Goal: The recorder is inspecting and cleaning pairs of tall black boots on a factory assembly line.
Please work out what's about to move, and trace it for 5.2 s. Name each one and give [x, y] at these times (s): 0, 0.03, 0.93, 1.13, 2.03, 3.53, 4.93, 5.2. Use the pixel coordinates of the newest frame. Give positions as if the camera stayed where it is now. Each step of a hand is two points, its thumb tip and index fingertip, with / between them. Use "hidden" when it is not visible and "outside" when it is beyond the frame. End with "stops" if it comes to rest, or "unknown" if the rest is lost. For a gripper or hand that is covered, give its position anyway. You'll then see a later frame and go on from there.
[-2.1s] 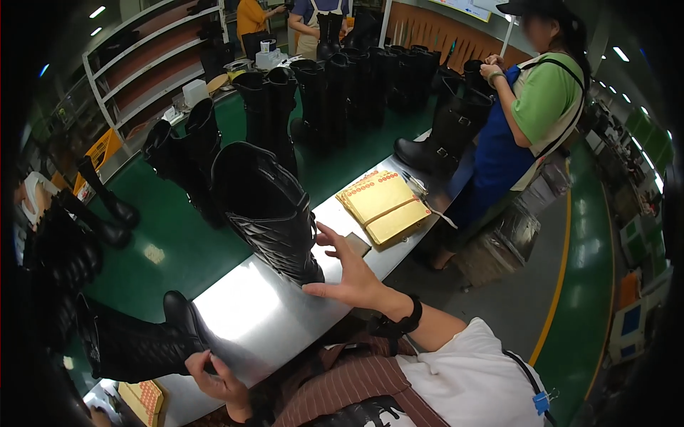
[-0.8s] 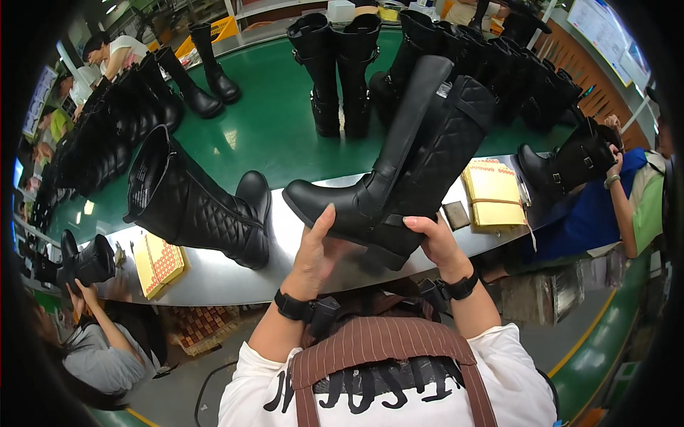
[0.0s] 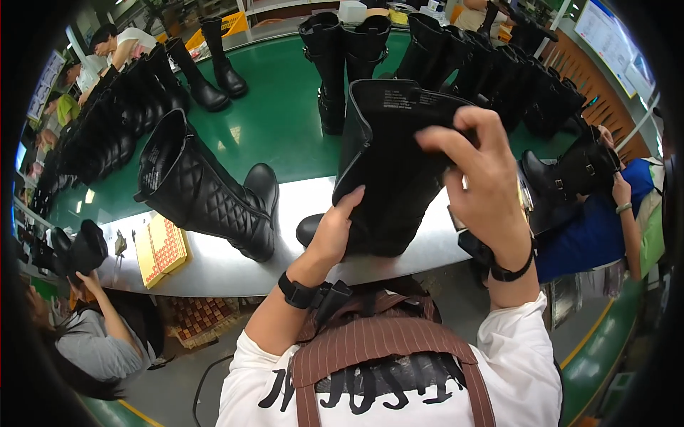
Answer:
tall black quilted boot: [385, 171] [388, 170] [366, 159] [353, 156] [358, 166] [283, 162] [295, 163] [287, 166]
left hand: [359, 198]/[373, 187] [357, 196]/[369, 185] [364, 247]/[350, 219] [365, 245]/[349, 220] [369, 256]/[355, 216] [365, 219]/[390, 223] [349, 240]/[373, 251] [357, 245]/[375, 248]
right hand: [468, 180]/[455, 138] [474, 183]/[464, 155] [382, 243]/[388, 241] [379, 234]/[382, 245] [493, 214]/[494, 158] [411, 208]/[384, 212] [472, 132]/[467, 137] [453, 146]/[454, 153]

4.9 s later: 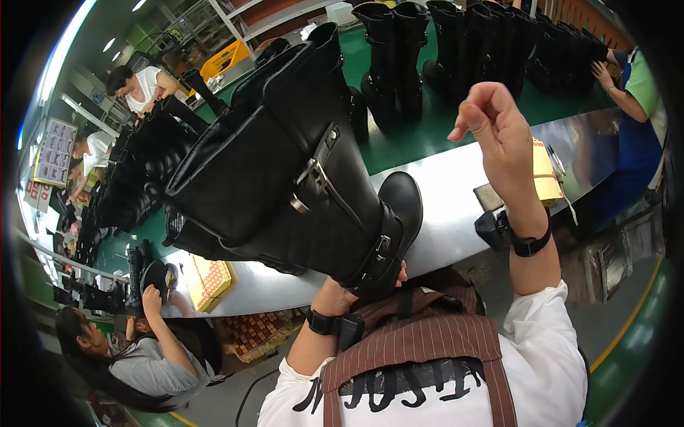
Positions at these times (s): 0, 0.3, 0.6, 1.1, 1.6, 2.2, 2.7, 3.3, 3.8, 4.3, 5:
tall black quilted boot: [305, 181] [298, 185] [293, 184] [296, 190] [303, 182] [439, 180] [356, 166] [427, 251] [458, 210] [374, 111] [382, 109]
tall black quilted boot: [219, 252] [219, 252] [219, 252] [219, 252] [219, 252] [219, 252] [216, 230] [335, 282] [347, 243] [254, 150] [249, 142]
left hand: [369, 244]/[397, 250] [378, 247]/[398, 246] [383, 253]/[400, 249] [382, 251]/[403, 251] [385, 256]/[397, 246] [360, 224]/[350, 230] [312, 245]/[291, 237] [309, 223]/[329, 208] [317, 219]/[346, 208] [294, 226]/[319, 202] [295, 233]/[312, 205]
right hand: [458, 113]/[455, 119] [451, 130]/[455, 136] [393, 221]/[384, 204] [415, 231]/[419, 224] [402, 221]/[412, 219] [411, 212]/[389, 214] [366, 205]/[350, 211] [393, 198]/[380, 181] [417, 200]/[391, 199] [439, 183]/[410, 178] [433, 197]/[406, 181]

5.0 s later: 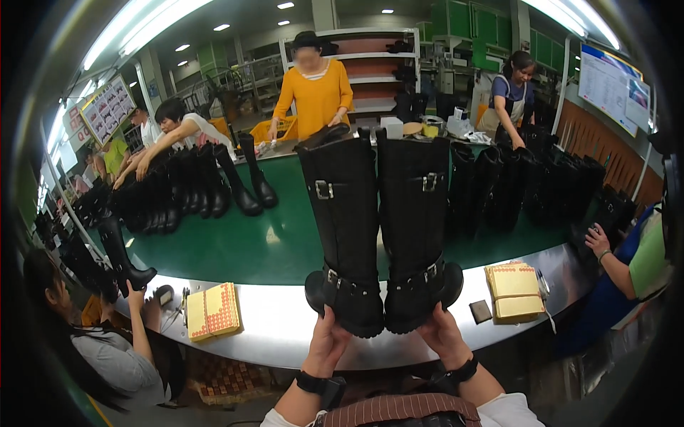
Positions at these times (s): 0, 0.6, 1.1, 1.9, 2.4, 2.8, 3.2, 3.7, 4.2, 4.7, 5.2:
tall black quilted boot: [417, 230] [439, 260] [401, 250] [414, 235] [411, 230] [419, 226] [424, 254] [389, 260] [368, 272] [235, 259] [277, 147]
tall black quilted boot: [344, 230] [379, 273] [351, 247] [349, 243] [344, 240] [336, 225] [363, 261] [403, 295] [416, 266] [268, 258] [288, 136]
left hand: [325, 306]/[340, 290] [338, 313]/[364, 304] [334, 308]/[363, 300] [323, 303]/[341, 291] [322, 303]/[338, 293] [326, 307]/[335, 291] [335, 310]/[365, 302] [349, 303]/[359, 301] [409, 327]/[391, 300] [312, 301]/[297, 298] [296, 187]/[289, 187]
right hand: [440, 302]/[420, 288] [407, 335]/[429, 290] [426, 306]/[410, 293] [444, 293]/[428, 288] [443, 294]/[429, 287] [440, 298]/[428, 285] [416, 326]/[432, 283] [401, 316]/[402, 285] [439, 296]/[420, 289] [415, 304]/[392, 296] [429, 306]/[416, 313]

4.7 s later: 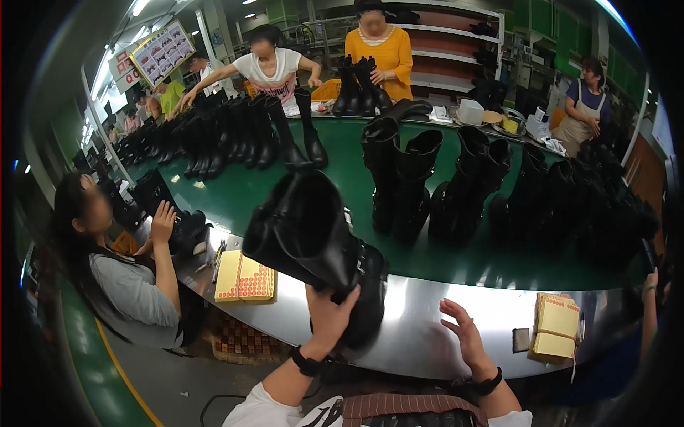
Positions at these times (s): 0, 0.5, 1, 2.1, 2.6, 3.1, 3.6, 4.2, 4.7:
tall black quilted boot: [286, 251] [352, 108] stops
tall black quilted boot: [331, 256] [369, 97] [384, 116] stops
pair of black buckled boots: [401, 179] [401, 179] [401, 179] [307, 181] [341, 190] [353, 183] [368, 201] stops
tall black buckled boot: [457, 184] [457, 184] [457, 184] [457, 184] [457, 184] [434, 181] [441, 245] [446, 236] [393, 246]
tall black buckled boot: [484, 192] [484, 192] [484, 192] [484, 192] [484, 192] [468, 194] [496, 261] [510, 288] [532, 297]
left hand: [359, 289]/[344, 281] [363, 154]/[355, 152] [358, 178]/[357, 173] [314, 202]/[297, 197] [348, 205]/[335, 202] [364, 219]/[346, 205] [456, 329]/[421, 249] [453, 273]/[429, 235] [405, 281]/[404, 274]
right hand: [467, 320]/[445, 302] [476, 322]/[460, 324] [469, 323]/[462, 315] outside [469, 191]/[484, 147] [445, 164]/[459, 157] [460, 267]/[479, 244] [518, 269]/[524, 243] [541, 300]/[590, 272]

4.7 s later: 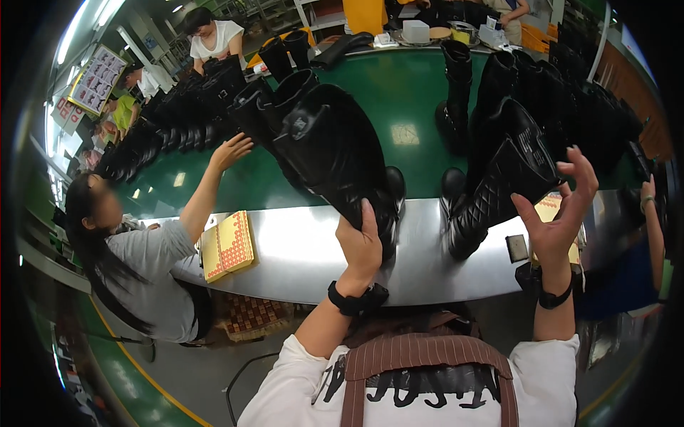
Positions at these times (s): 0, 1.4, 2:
tall black buckled boot: [344, 171] [361, 170] [384, 196]
left hand: [365, 203]/[365, 197] [389, 214]/[364, 165] [399, 294]/[402, 272]
right hand: [519, 195]/[568, 155] [456, 265]/[461, 259] [411, 213]/[417, 171]

